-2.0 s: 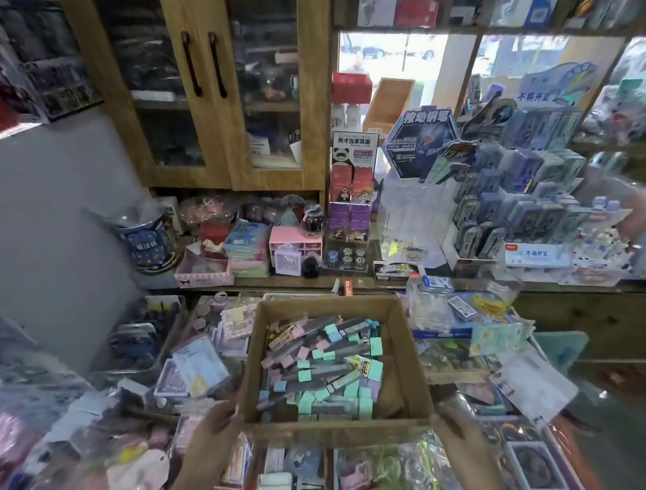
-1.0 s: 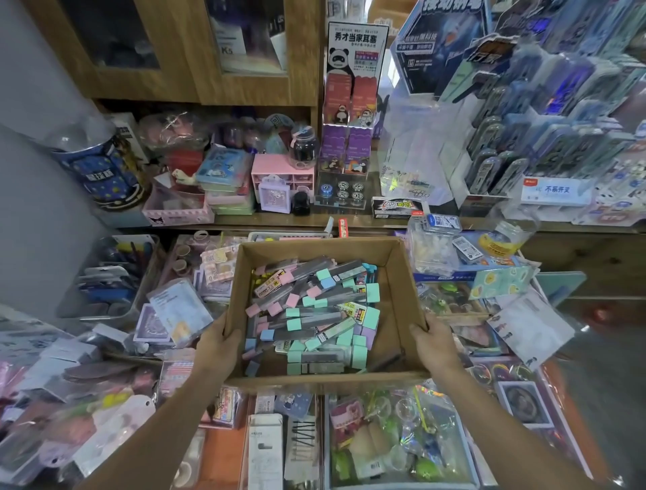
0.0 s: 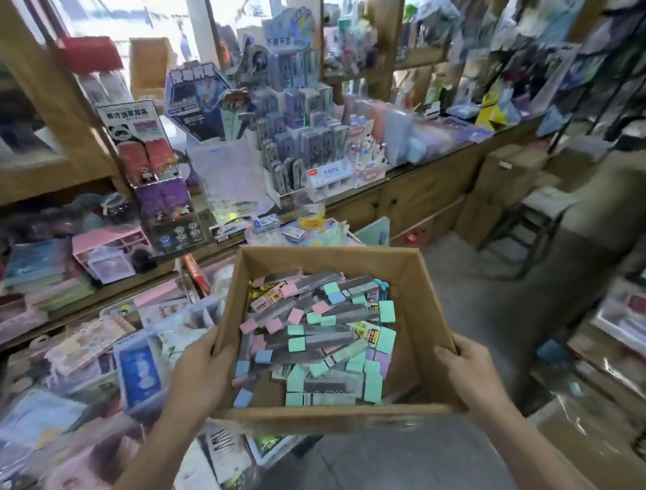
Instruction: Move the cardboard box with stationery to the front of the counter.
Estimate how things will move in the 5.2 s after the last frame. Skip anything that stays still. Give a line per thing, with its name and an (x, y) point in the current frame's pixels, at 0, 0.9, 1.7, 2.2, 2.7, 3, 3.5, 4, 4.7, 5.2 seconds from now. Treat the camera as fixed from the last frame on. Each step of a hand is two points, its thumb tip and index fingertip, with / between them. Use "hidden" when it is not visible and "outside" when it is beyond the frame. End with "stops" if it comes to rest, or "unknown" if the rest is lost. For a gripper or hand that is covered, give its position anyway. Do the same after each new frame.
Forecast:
open cardboard box of stationery: (335, 335) (558, 255) (562, 167) (567, 140) (568, 133) (568, 130) (552, 131) (540, 137) (527, 145) (525, 150)
left hand: (227, 350)/(239, 352) (482, 241)/(498, 242) (513, 152)/(535, 139) (531, 126)/(549, 111) (536, 121)/(542, 118) (543, 124)/(547, 121) (538, 132)/(536, 130) (536, 137)/(535, 132) (523, 142)/(520, 137) (513, 144)/(508, 146)
right hand: (437, 344)/(428, 340) outside/(642, 279) (622, 186)/(617, 184) (617, 154)/(614, 153) (613, 139)/(611, 139) (607, 132)/(604, 130) (583, 119)/(579, 123) (559, 129)/(557, 127) (547, 134)/(546, 134) (539, 133)/(540, 134)

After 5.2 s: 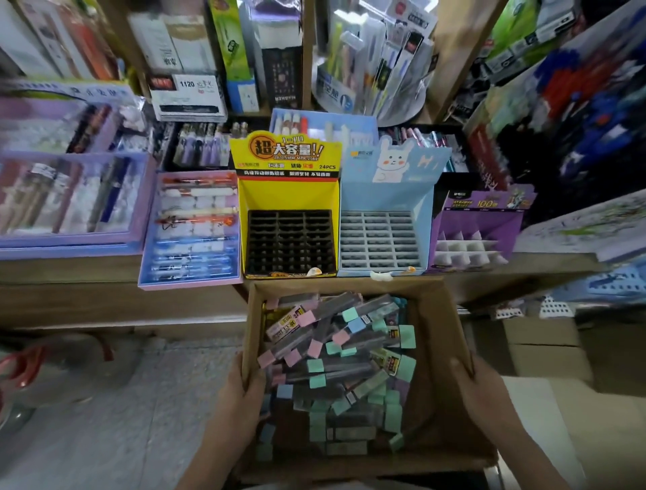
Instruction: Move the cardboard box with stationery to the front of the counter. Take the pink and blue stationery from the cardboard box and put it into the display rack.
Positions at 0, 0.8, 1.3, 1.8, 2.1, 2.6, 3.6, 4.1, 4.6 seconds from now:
open cardboard box of stationery: (358, 376) (364, 380) (376, 421) (368, 390) stops
blue-capped pencil lead case: (372, 317) (372, 317) (372, 317) (372, 317) (363, 321) (362, 318) (362, 329) (366, 321) (380, 312)
green-capped pencil lead case: hidden (365, 311) (365, 311) (365, 311) (356, 312) (356, 309) (362, 312) (369, 310) (387, 296)
pink pencil lead case: hidden hidden hidden hidden hidden hidden (348, 334) (357, 335) (325, 326)
pink pencil lead case: hidden hidden hidden hidden hidden hidden hidden (338, 306) (315, 288)
left hand: (264, 364)/(262, 353) (261, 337)/(269, 341) (274, 341)/(264, 311) (325, 319)/(322, 303) (320, 324)/(316, 314) (321, 313)/(321, 310) (352, 309)/(338, 326) (360, 308)/(365, 314) (330, 299)/(328, 296)
right hand: (453, 357)/(452, 365) (444, 320)/(440, 334) (443, 324)/(448, 303) (367, 325)/(361, 294) (359, 321)/(349, 300) (358, 316)/(354, 306) (346, 326)/(337, 306) (354, 316)/(345, 300) (368, 301)/(361, 288)

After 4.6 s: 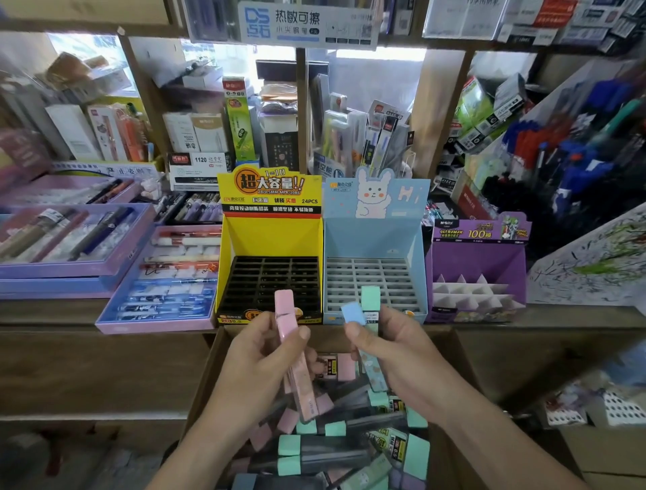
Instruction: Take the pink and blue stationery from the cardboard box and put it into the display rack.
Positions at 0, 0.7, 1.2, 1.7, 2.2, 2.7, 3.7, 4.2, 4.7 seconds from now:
blue-capped pencil lead case: (363, 341) (349, 242) (339, 238) (334, 239) stops
green-capped pencil lead case: (371, 321) (389, 230) (367, 226) (356, 229) (371, 246) (373, 246) (364, 240) (370, 241) (370, 241)
pink pencil lead case: (298, 366) (265, 350) (267, 353) (272, 349) (270, 343) (271, 342) stops
pink pencil lead case: (287, 315) (266, 302) (263, 301) (263, 305) (255, 307) (256, 307) (257, 309) stops
left hand: (303, 328)/(303, 329) (274, 315)/(276, 331) (274, 329)/(284, 335) (280, 325)/(289, 326) (276, 321)/(286, 319) (275, 321)/(285, 321) (275, 323)/(285, 324) (276, 323)/(287, 320) (280, 320)/(290, 320)
right hand: (348, 329)/(341, 315) (358, 234)/(359, 232) (343, 232)/(346, 232) (337, 236)/(345, 245) (367, 242)/(361, 242) (373, 244)/(374, 235) (370, 242)/(371, 239) (371, 253)/(378, 245) (288, 312)/(293, 308)

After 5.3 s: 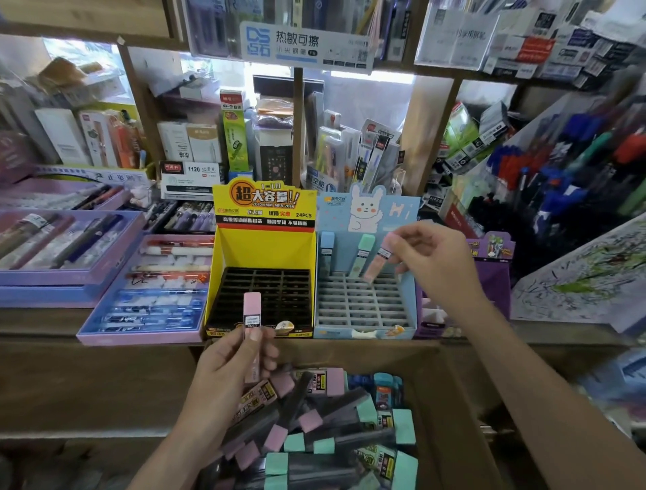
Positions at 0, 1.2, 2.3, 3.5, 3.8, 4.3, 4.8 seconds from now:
pink pencil lead case: (252, 333) (257, 335) (338, 288) (387, 251) (391, 252) (399, 253) (397, 256)
left hand: (257, 333)/(279, 339) (261, 336)/(280, 335) (345, 290)/(345, 300) (395, 257)/(388, 252) (402, 251)/(396, 239) (399, 249)/(407, 236) (307, 354)/(313, 349)
right hand: (392, 240)/(391, 241) (407, 241)/(386, 237) (385, 379)/(376, 370) (386, 385)/(382, 370) (385, 386)/(381, 371) (385, 387)/(381, 370) (369, 396)/(362, 377)

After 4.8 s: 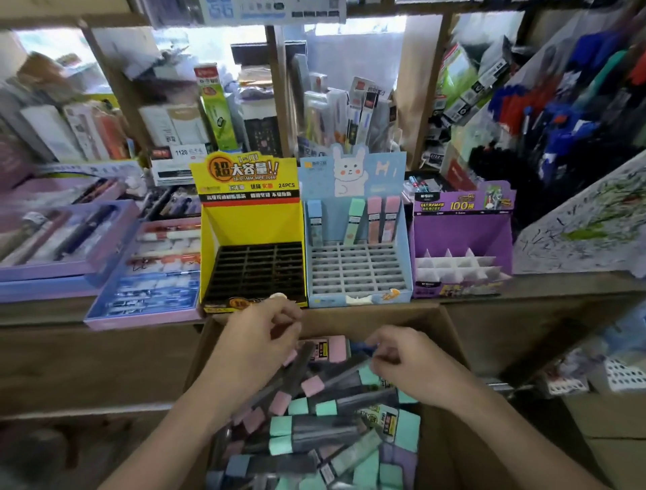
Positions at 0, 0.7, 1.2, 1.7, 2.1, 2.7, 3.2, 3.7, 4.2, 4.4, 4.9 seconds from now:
green-capped pencil lead case: (353, 402) (335, 405) (335, 399) (328, 374) (333, 379) (346, 356) (351, 357) (334, 368) (328, 354) (328, 352) (338, 337)
pink pencil lead case: hidden hidden hidden hidden hidden hidden (332, 353) (317, 355) (310, 361) (302, 356) (288, 358)
pair of pink pencil lead cases: hidden hidden hidden hidden hidden hidden (300, 371) (309, 372) (293, 371) (286, 365) (272, 363)
left hand: (299, 322)/(304, 318) (292, 399)/(286, 368) (288, 409)/(291, 372) (305, 400)/(303, 383) (297, 391)/(297, 384) (307, 379)/(312, 369) (301, 399)/(292, 362) (304, 393)/(320, 362) (305, 355)/(318, 347) (294, 348)/(307, 343) (284, 347)/(292, 343)
right hand: (367, 359)/(360, 342) (336, 406)/(315, 370) (332, 403)/(335, 392) (326, 380)/(322, 370) (323, 401)/(323, 372) (339, 368)/(333, 363) (336, 363)/(328, 360) (317, 378)/(305, 367) (319, 357)/(309, 352) (322, 353)/(308, 352) (343, 330)/(326, 317)

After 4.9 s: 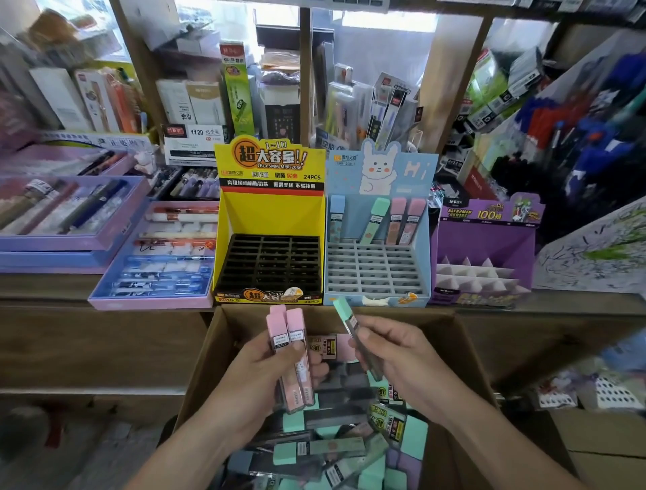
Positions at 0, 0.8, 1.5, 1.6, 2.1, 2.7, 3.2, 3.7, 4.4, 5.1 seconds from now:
green-capped pencil lead case: (358, 338) (391, 239) (384, 223) stops
pink pencil lead case: (301, 356) (300, 354) (296, 352) (297, 352) (296, 352) (299, 352) (309, 353) (390, 253) (416, 226) (414, 223)
left hand: (298, 344)/(305, 340) (300, 343)/(307, 334) (297, 343)/(305, 331) (297, 343)/(305, 332) (297, 343)/(303, 330) (301, 343)/(309, 328) (309, 346)/(318, 328) (291, 333)/(301, 341) (294, 346)/(311, 345) (288, 343)/(310, 346)
right hand: (362, 332)/(344, 317) (393, 241)/(393, 236) (388, 224)/(386, 222) (391, 222)/(387, 219) (396, 210)/(391, 190) (344, 276)/(340, 272) (314, 323)/(317, 323) (401, 234)/(401, 219) (426, 209)/(423, 205) (426, 196)/(418, 192)

